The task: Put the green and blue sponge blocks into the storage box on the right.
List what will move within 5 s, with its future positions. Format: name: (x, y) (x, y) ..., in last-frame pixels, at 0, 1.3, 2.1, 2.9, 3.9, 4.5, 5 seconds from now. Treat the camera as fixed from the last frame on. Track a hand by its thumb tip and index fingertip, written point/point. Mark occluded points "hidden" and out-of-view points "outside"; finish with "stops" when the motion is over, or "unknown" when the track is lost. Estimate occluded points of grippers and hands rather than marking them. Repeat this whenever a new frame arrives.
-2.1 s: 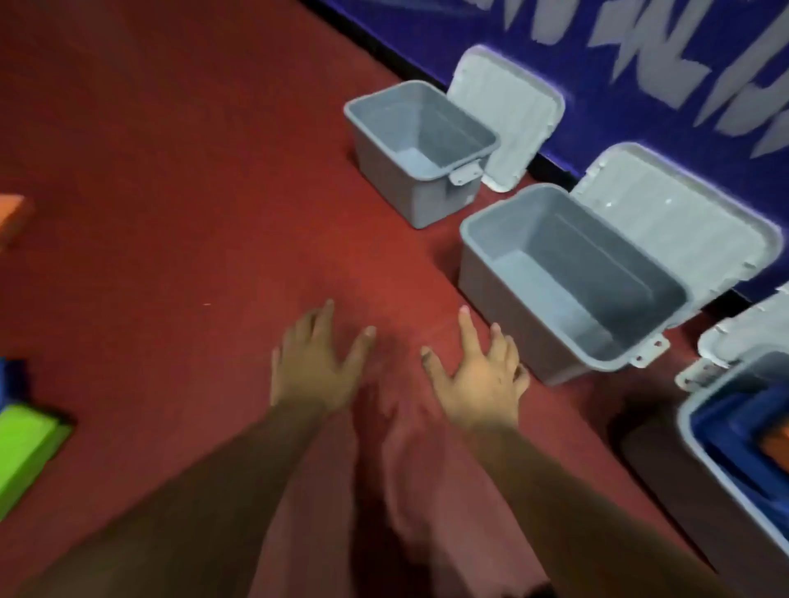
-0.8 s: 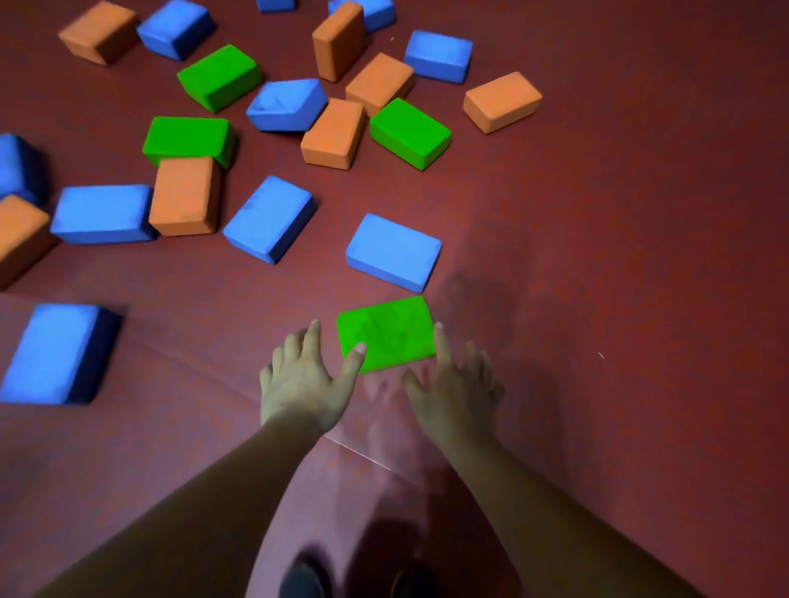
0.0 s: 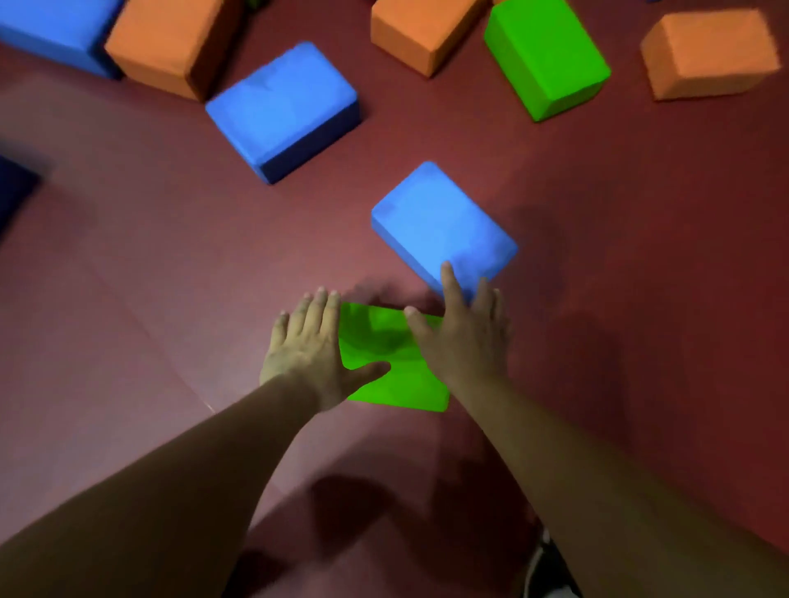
green sponge block: (388, 358) (356, 308) (572, 226) outside hidden hidden hidden
blue sponge block: (444, 232) (471, 248) (692, 323) outside hidden hidden outside
left hand: (392, 360)/(330, 285) (416, 329)/(381, 259) (763, 228)/(629, 79) unknown
right hand: (408, 307)/(451, 261) (444, 287)/(483, 233) outside unknown

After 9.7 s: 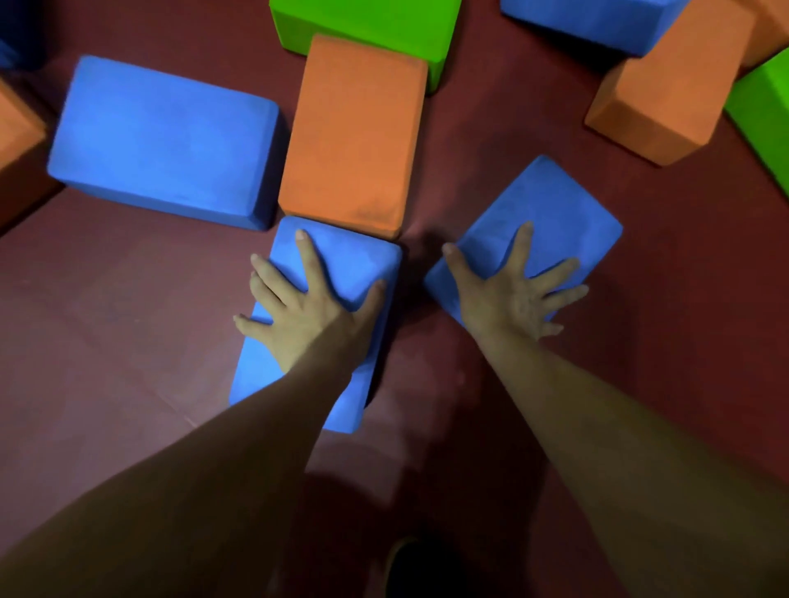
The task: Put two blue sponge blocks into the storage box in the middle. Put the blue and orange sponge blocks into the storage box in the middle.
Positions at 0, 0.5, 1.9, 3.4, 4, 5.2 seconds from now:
blue sponge block: (524, 247) (476, 315) hidden hidden outside hidden
left hand: (376, 282)/(296, 239) (399, 330)/(318, 257) unknown
right hand: (447, 246)/(528, 226) (399, 361)/(467, 299) unknown

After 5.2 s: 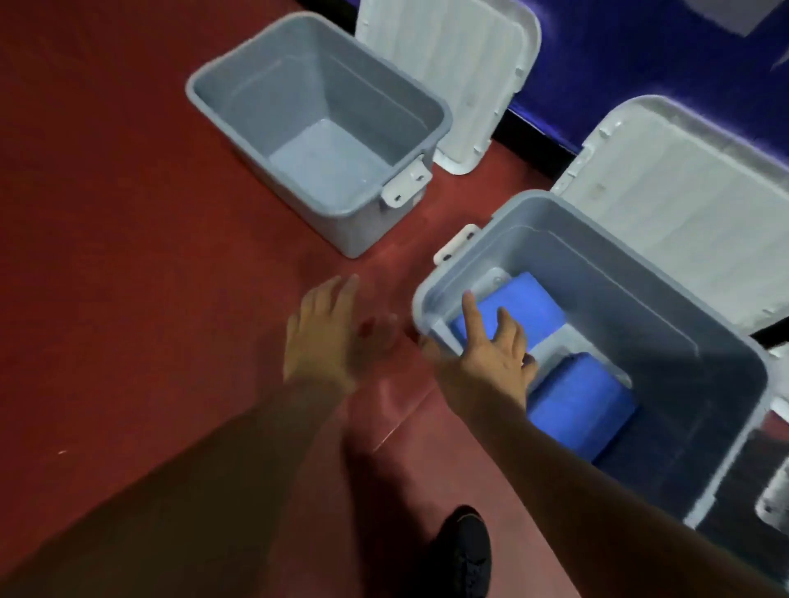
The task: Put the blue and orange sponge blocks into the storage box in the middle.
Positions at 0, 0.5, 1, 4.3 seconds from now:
left hand: (387, 318)/(352, 278) outside outside outside
right hand: (423, 332)/(471, 289) outside outside outside

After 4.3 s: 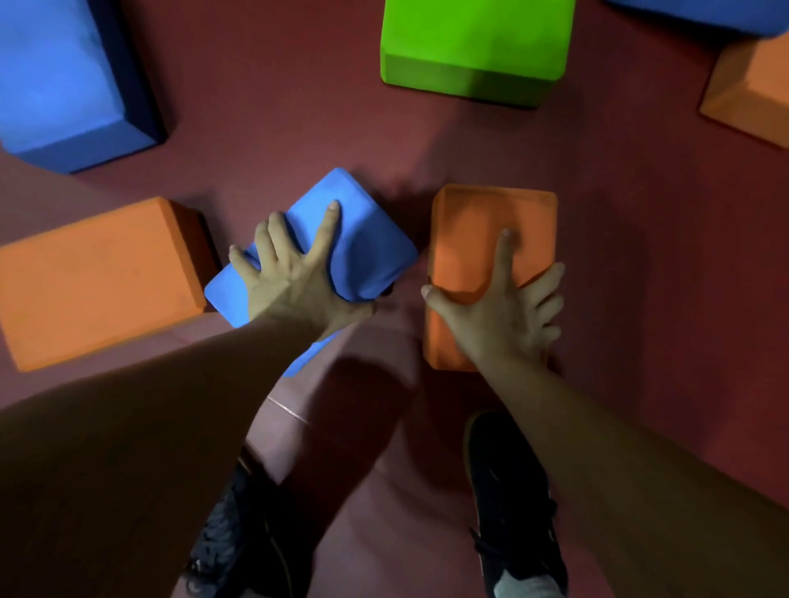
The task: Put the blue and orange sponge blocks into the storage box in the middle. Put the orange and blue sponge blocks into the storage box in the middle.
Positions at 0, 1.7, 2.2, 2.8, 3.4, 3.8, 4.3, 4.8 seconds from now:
blue sponge block: (312, 265) hidden hidden hidden outside outside outside outside
orange sponge block: (491, 276) hidden outside outside outside outside outside outside

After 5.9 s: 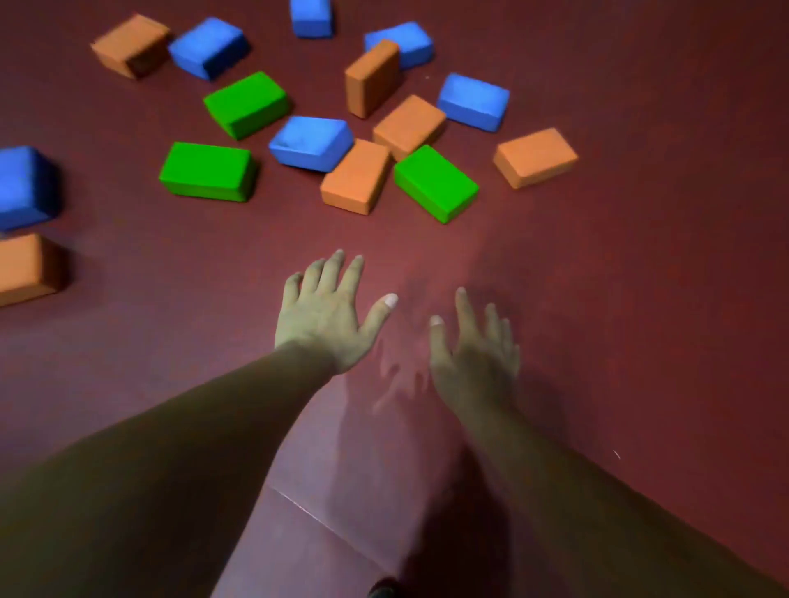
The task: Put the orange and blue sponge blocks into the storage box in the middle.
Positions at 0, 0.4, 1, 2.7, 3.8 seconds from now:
orange sponge block: (28, 268) (28, 268) (28, 268) outside outside
blue sponge block: (26, 186) (26, 186) (26, 186) (15, 187) (33, 145)
left hand: (389, 295)/(356, 256) (228, 191)/(204, 179) outside outside outside
right hand: (437, 322)/(462, 290) (272, 224)/(295, 191) (38, 186)/(59, 156) outside outside

